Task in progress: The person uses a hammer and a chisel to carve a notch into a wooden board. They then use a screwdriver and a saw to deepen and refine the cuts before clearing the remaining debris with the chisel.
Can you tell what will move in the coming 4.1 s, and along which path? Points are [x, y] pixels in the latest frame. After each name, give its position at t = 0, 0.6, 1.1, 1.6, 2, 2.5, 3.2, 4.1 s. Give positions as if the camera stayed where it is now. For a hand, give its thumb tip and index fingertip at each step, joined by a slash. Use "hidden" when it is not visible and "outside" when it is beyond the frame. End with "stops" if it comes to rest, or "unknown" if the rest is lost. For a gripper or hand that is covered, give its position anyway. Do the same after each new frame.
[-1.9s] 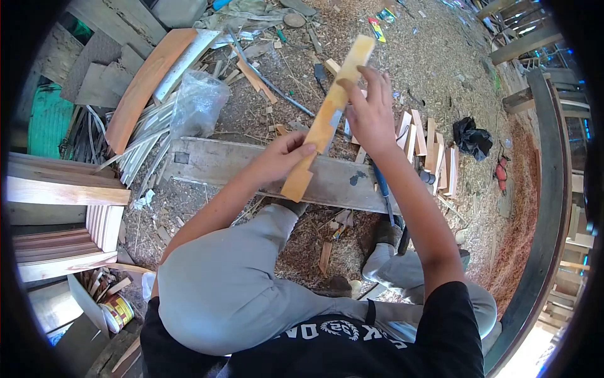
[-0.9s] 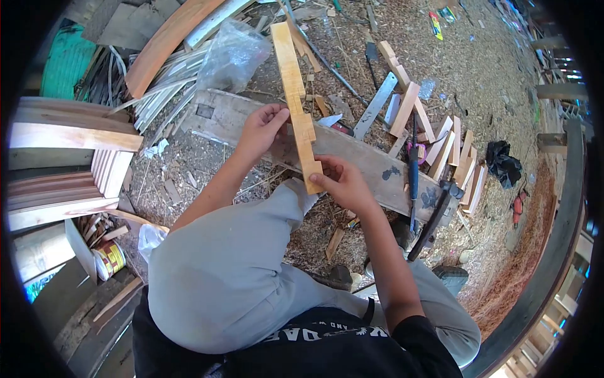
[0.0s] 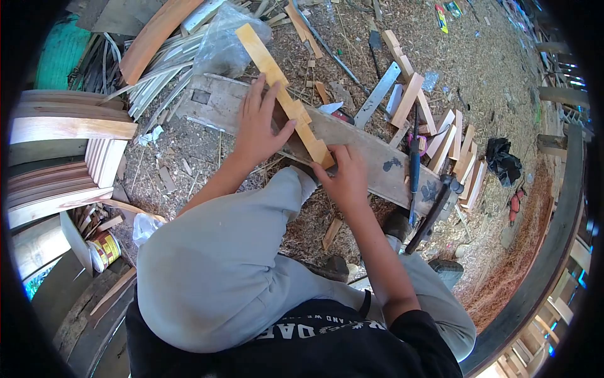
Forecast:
yellow notched wooden board: [285, 95] [347, 63] [336, 45] stops
short pinkish wooden block: [407, 100] [407, 100] [416, 88] [408, 87] [378, 75] stops
long pale wooden board: [412, 77] [412, 77] [412, 77] [412, 77] [409, 75] [422, 58] [380, 144] [360, 167]
left hand: [293, 124]/[281, 84] [305, 89]/[300, 63] [347, 103]/[345, 97] [387, 118]/[384, 109] [387, 116]/[384, 106] [386, 116]/[383, 107] [360, 146]/[367, 115] [328, 163]/[330, 145]
right hand: [314, 168]/[330, 148] [353, 116]/[364, 115] [390, 95]/[401, 97] [405, 100]/[412, 100] [417, 95]/[428, 90] [438, 86]/[439, 82] [409, 184]/[423, 170] [456, 213]/[461, 208]

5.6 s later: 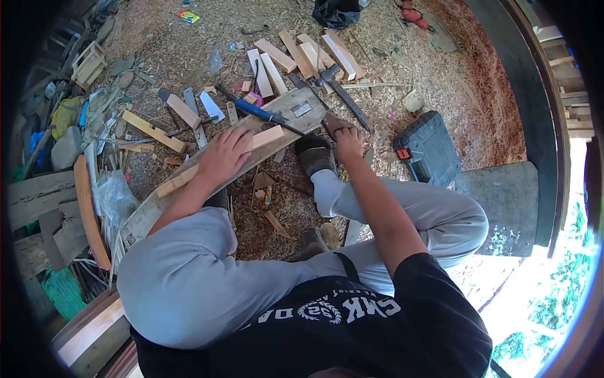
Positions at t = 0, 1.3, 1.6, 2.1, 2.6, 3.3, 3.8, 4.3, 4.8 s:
long pale wooden board: [222, 161] [212, 183] [224, 179] [247, 146] stops
blue-handled screwdriver: [266, 115] [266, 115] [266, 115] [329, 100] [329, 125] stops
hand saw with brown wooden handle: [335, 125] [285, 111] [303, 84] [359, 84] [290, 121] [257, 157] [255, 155] [255, 153] [255, 148]
left hand: [246, 155]/[251, 133] [210, 192]/[203, 179] [223, 190]/[215, 177] [247, 157]/[239, 145] [242, 168]/[234, 146] [243, 156]/[232, 144] [241, 157]/[232, 147] [241, 152]/[233, 144] [243, 140]/[233, 126]
right hand: [335, 142]/[337, 132] [299, 138]/[302, 128] [322, 121]/[320, 115] [350, 112]/[357, 105] [299, 145]/[299, 163] [273, 191]/[277, 201] [272, 188]/[274, 199] [275, 184]/[276, 185] [268, 181]/[271, 167]

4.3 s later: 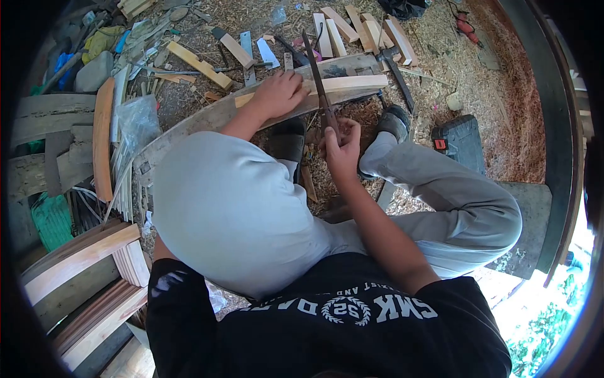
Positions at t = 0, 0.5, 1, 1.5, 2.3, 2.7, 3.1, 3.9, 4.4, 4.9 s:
hand saw with brown wooden handle: [322, 93] [321, 90] [320, 92] [321, 93] [320, 118] [327, 106] [331, 106] [332, 108] [328, 102] [331, 110]
left hand: [303, 91]/[296, 83] [307, 81]/[300, 66] stops
right hand: [335, 128]/[334, 130] [329, 123]/[331, 112] [325, 129]/[330, 119] [329, 132]/[335, 117] [330, 144]/[341, 121] [327, 149]/[336, 124] [335, 146]/[341, 123] [337, 148]/[344, 125] [332, 146]/[334, 126] [333, 149]/[340, 126]

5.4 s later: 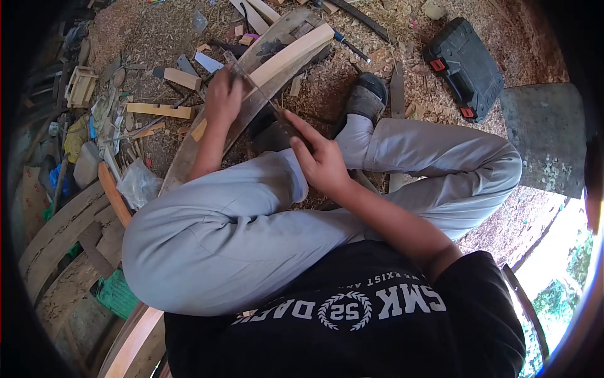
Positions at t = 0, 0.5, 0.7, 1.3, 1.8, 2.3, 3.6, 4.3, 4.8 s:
hand saw with brown wooden handle: [268, 100] [264, 104] [264, 104] [262, 96] [257, 90] [260, 92] [262, 92] [262, 95] [267, 101]
left hand: [239, 77]/[230, 65] [236, 76]/[234, 84] [232, 73]/[233, 81] [251, 88]/[236, 84] [250, 89]/[235, 87] [252, 88]/[237, 85] stops
right hand: [296, 141]/[292, 114] [283, 134]/[279, 106] [283, 137]/[280, 112] [287, 130]/[284, 103] [282, 127]/[279, 99] [285, 122]/[282, 97] [288, 125]/[285, 100] [288, 127]/[285, 102] [292, 132]/[288, 105]

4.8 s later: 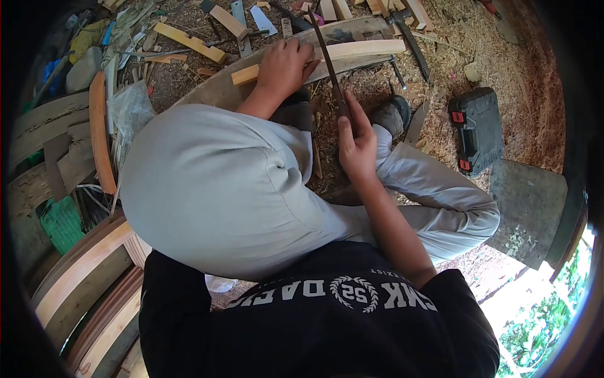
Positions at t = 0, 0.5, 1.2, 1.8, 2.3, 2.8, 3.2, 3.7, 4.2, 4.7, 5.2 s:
hand saw with brown wooden handle: [333, 77] [332, 70] [332, 68] [344, 79] [349, 89] [349, 85] [345, 86] stops
left hand: [315, 60]/[305, 53] [315, 60]/[305, 53] [317, 56]/[302, 39] [317, 52]/[297, 32] [320, 54]/[299, 33] unknown
right hand: [343, 115]/[349, 91] [342, 113]/[348, 90] [340, 102]/[347, 79] [349, 123]/[356, 98] [359, 139]/[365, 115] [357, 135]/[364, 111] [354, 138]/[358, 114] [351, 137]/[357, 111] [346, 127]/[357, 100] [346, 125]/[355, 99] [349, 129]/[354, 105]

